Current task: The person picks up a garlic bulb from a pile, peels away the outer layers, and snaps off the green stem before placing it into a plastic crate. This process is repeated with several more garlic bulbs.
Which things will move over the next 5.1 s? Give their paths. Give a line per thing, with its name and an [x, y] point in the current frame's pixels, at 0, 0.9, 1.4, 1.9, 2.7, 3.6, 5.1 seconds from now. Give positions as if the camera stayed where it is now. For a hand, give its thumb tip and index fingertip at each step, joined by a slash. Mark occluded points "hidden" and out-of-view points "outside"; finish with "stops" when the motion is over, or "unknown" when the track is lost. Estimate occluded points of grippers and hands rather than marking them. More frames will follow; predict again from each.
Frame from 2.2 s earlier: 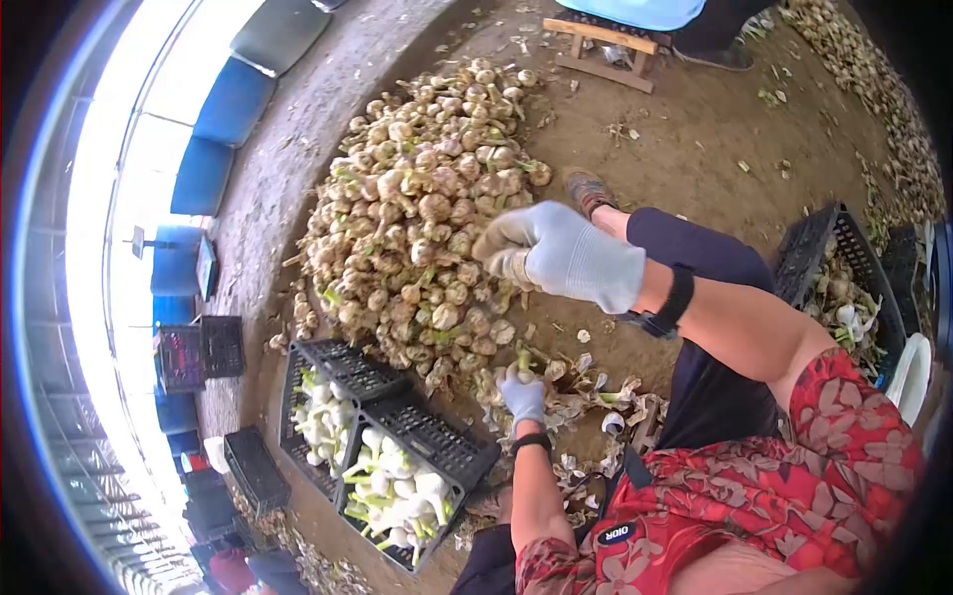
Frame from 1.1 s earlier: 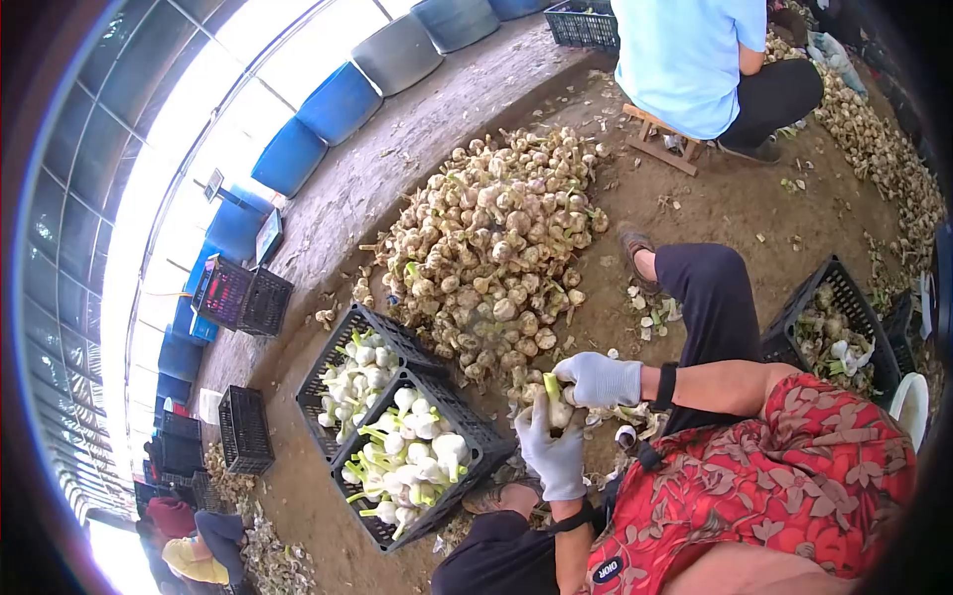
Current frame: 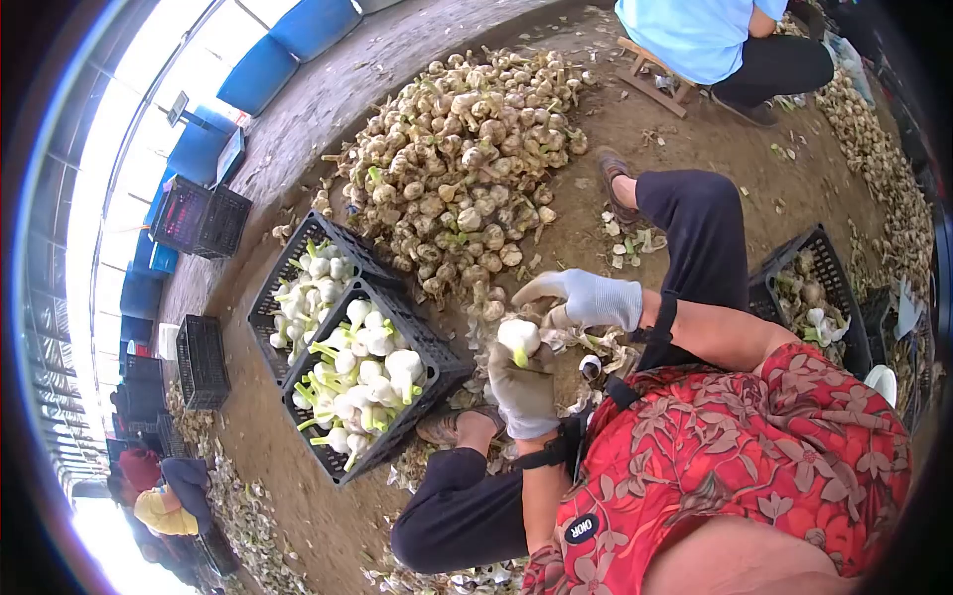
garlic bulb with green stem: [518, 336] [517, 352] [517, 351] [511, 351] [511, 355] [512, 326] [521, 356]
left hand: [487, 345]/[516, 328] [486, 348]/[515, 340] [486, 352]/[522, 341] [504, 354]/[498, 334] [470, 354]/[502, 332] [504, 354]/[506, 324] [504, 360]/[495, 336]
right hand: [548, 328]/[519, 303] [528, 348]/[515, 329] [530, 330]/[516, 317] [526, 334]/[518, 327] [527, 341]/[518, 343] [531, 332]/[528, 317] [523, 347]/[535, 349]

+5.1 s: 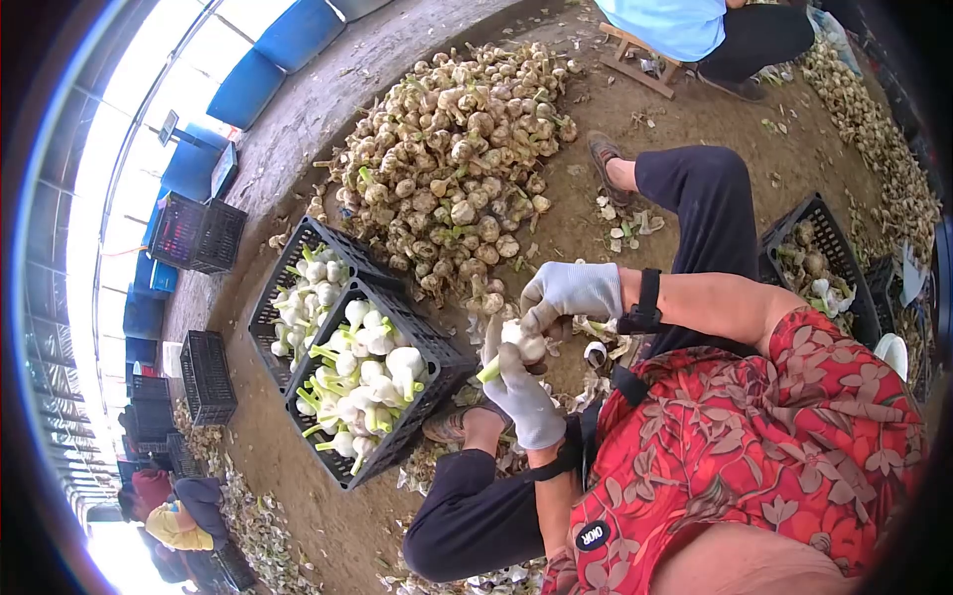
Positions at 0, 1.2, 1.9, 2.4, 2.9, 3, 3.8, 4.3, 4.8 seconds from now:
garlic bulb with green stem: [520, 341] [477, 343] [466, 327] [460, 342] [361, 310] hidden hidden hidden hidden
large garlic bulb with green stem: hidden hidden hidden hidden hidden hidden [492, 266] [508, 298] [511, 287]
left hand: [503, 346]/[493, 322] [477, 348]/[455, 338] [493, 316]/[459, 314] [445, 336]/[437, 326] [379, 305]/[382, 294] [321, 305]/[333, 292] [475, 266]/[488, 262] [530, 284]/[509, 278] [537, 284]/[489, 275]
right hand: [521, 330]/[535, 333] [504, 335]/[501, 323] [480, 319]/[455, 318] [480, 330]/[449, 319] [457, 161]/[452, 145] [476, 129]/[467, 115] [490, 203]/[491, 193] [500, 292]/[504, 287] [525, 273]/[512, 266]

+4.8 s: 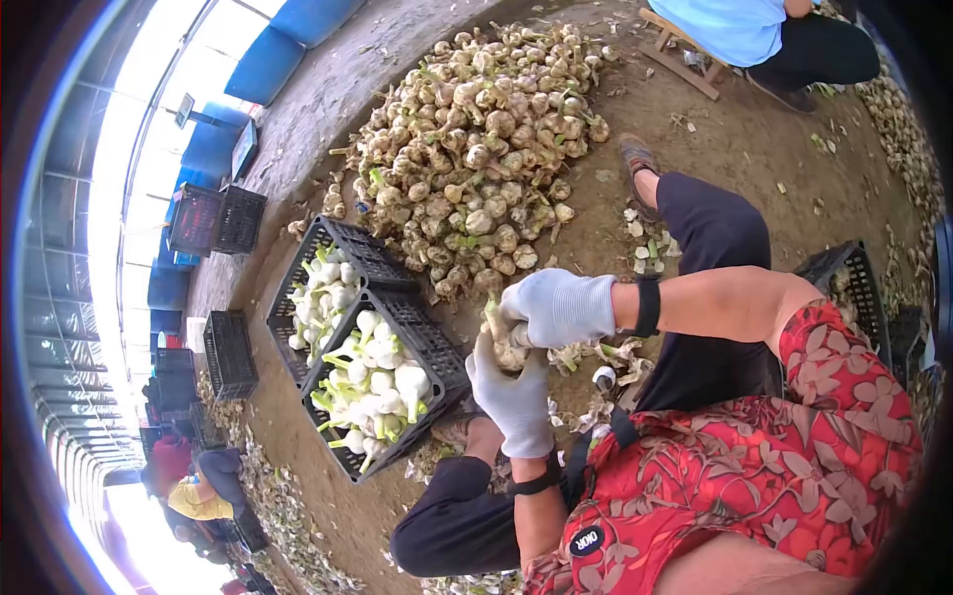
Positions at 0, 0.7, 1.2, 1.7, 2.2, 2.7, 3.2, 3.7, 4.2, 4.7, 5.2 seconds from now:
large garlic bulb with green stem: [509, 348] [512, 347] [496, 346] [493, 344] [485, 349] [534, 370] [491, 329] [476, 354] [395, 338] hidden hidden
small garlic bulb with thick stem: hidden hidden hidden hidden hidden hidden hidden hidden hidden [491, 329] [485, 350]
left hand: [537, 346]/[488, 331] [535, 351]/[503, 334] [497, 353]/[445, 329] [458, 367]/[458, 337] [462, 350]/[479, 336] [501, 359]/[532, 351] [473, 353]/[471, 331] [451, 355]/[461, 341] [394, 342]/[391, 336] [491, 309]/[481, 303] [491, 332]/[480, 325]
right hand: [525, 336]/[514, 324] [518, 317]/[514, 306] [503, 325]/[500, 329] [505, 316]/[493, 307] [515, 341]/[498, 331] [518, 265]/[508, 258] [513, 321]/[489, 313] [543, 262]/[542, 249] [503, 288]/[484, 265] [527, 209]/[509, 181] [510, 275]/[505, 258]

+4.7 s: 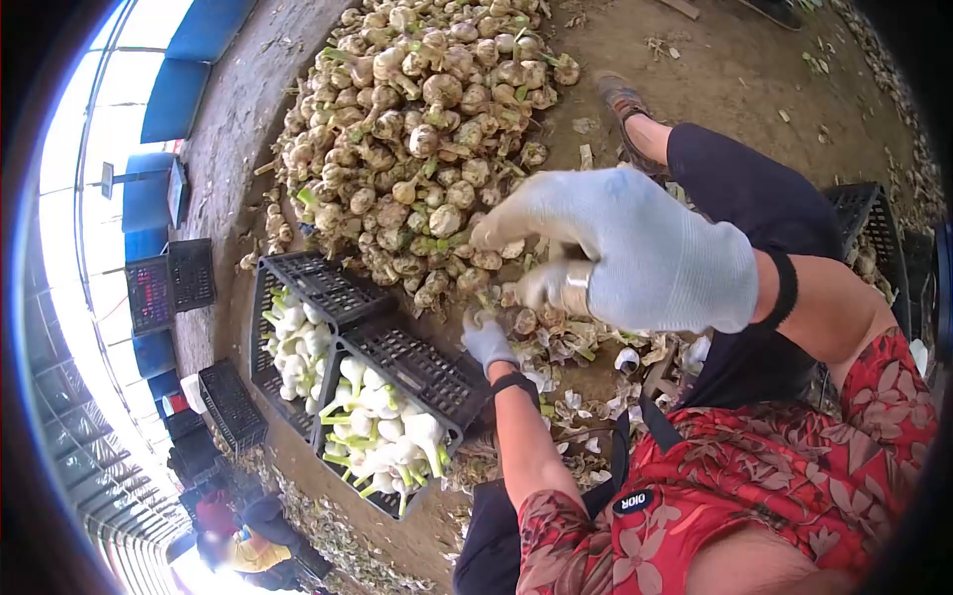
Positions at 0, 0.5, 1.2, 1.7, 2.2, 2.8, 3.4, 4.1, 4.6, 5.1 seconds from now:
small garlic bulb with thick stem: [485, 314] [487, 346] [461, 361] [438, 335] [473, 335] [494, 366] [528, 416] [553, 468] [539, 481] [553, 461]
left hand: [485, 314]/[472, 308] [496, 360]/[480, 352] [495, 446]/[485, 455] [482, 458]/[475, 454] [492, 366]/[475, 360] [526, 349]/[501, 340] [552, 416]/[521, 400] [587, 457]/[533, 449] [500, 482]/[542, 449] [563, 463]/[525, 441]
right hand: [537, 276]/[495, 230] [524, 359]/[507, 324] [500, 452]/[468, 424] [502, 423]/[470, 416] [539, 276]/[524, 275] [530, 311]/[514, 304] [546, 426]/[543, 387] [567, 461]/[545, 440] [563, 444]/[545, 432] [568, 446]/[570, 424]

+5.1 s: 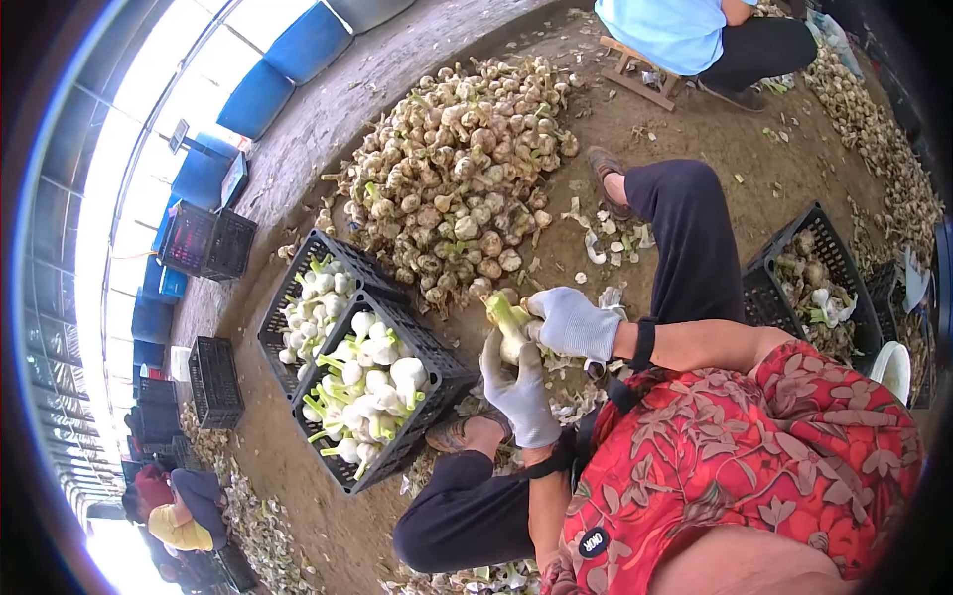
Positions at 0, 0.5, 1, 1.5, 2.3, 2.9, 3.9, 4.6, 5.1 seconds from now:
small garlic bulb with thick stem: [515, 344] [500, 354] [501, 357] [501, 363] [461, 395] [469, 396] [493, 383] [493, 393] [492, 391]
left hand: [523, 343]/[496, 331] [507, 351]/[485, 336] [517, 360]/[491, 336] [510, 375]/[488, 338] [439, 396]/[449, 354] [448, 393]/[442, 382] [508, 356]/[490, 345] [516, 360]/[488, 353] [495, 365]/[494, 352]
right hand: [528, 330]/[532, 320] [524, 341]/[519, 327] [522, 354]/[512, 310] [520, 352]/[511, 343] [575, 415]/[560, 417] [522, 318]/[520, 315] [532, 282]/[525, 272] [503, 346]/[496, 344] [513, 337]/[502, 330]

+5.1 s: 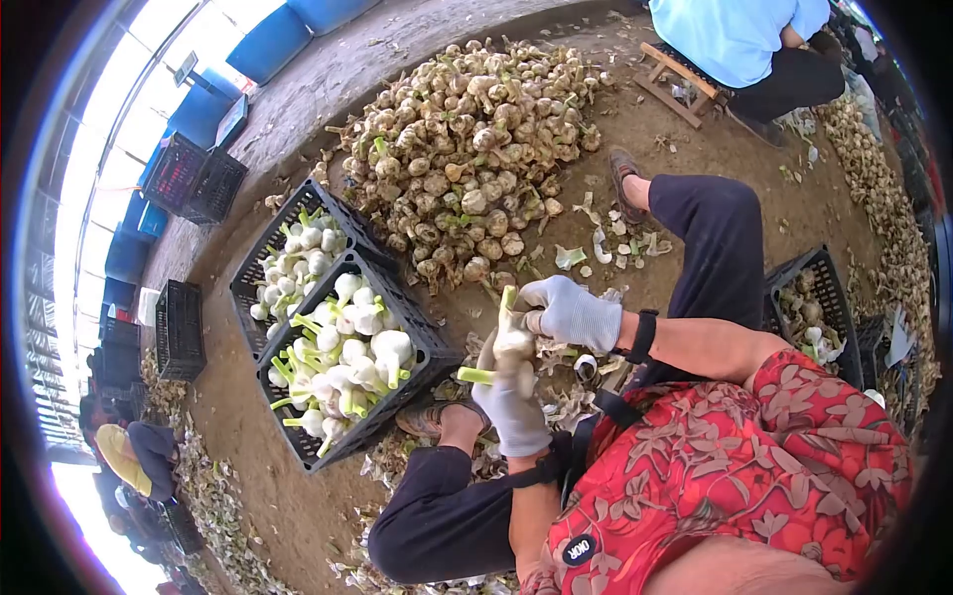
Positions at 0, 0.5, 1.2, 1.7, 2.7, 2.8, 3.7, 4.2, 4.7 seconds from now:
garlic bulb with slender stem: [512, 344] [505, 340] [504, 338] [494, 341] [531, 352] [537, 356] [555, 352] [561, 338] [551, 335]
left hand: [506, 351]/[505, 337] [494, 353]/[485, 334] [476, 351]/[496, 332] [478, 347]/[493, 332] [517, 363]/[513, 336] [524, 367]/[513, 340] [558, 369]/[519, 331] [547, 356]/[538, 342] [529, 349]/[532, 345]
right hand: [527, 323]/[514, 313] [518, 326]/[504, 318] [514, 335]/[513, 331] [520, 341]/[519, 332] [536, 343]/[536, 332] [538, 343]/[540, 338] [535, 323]/[517, 319] [552, 344]/[546, 328] [552, 333]/[543, 327]

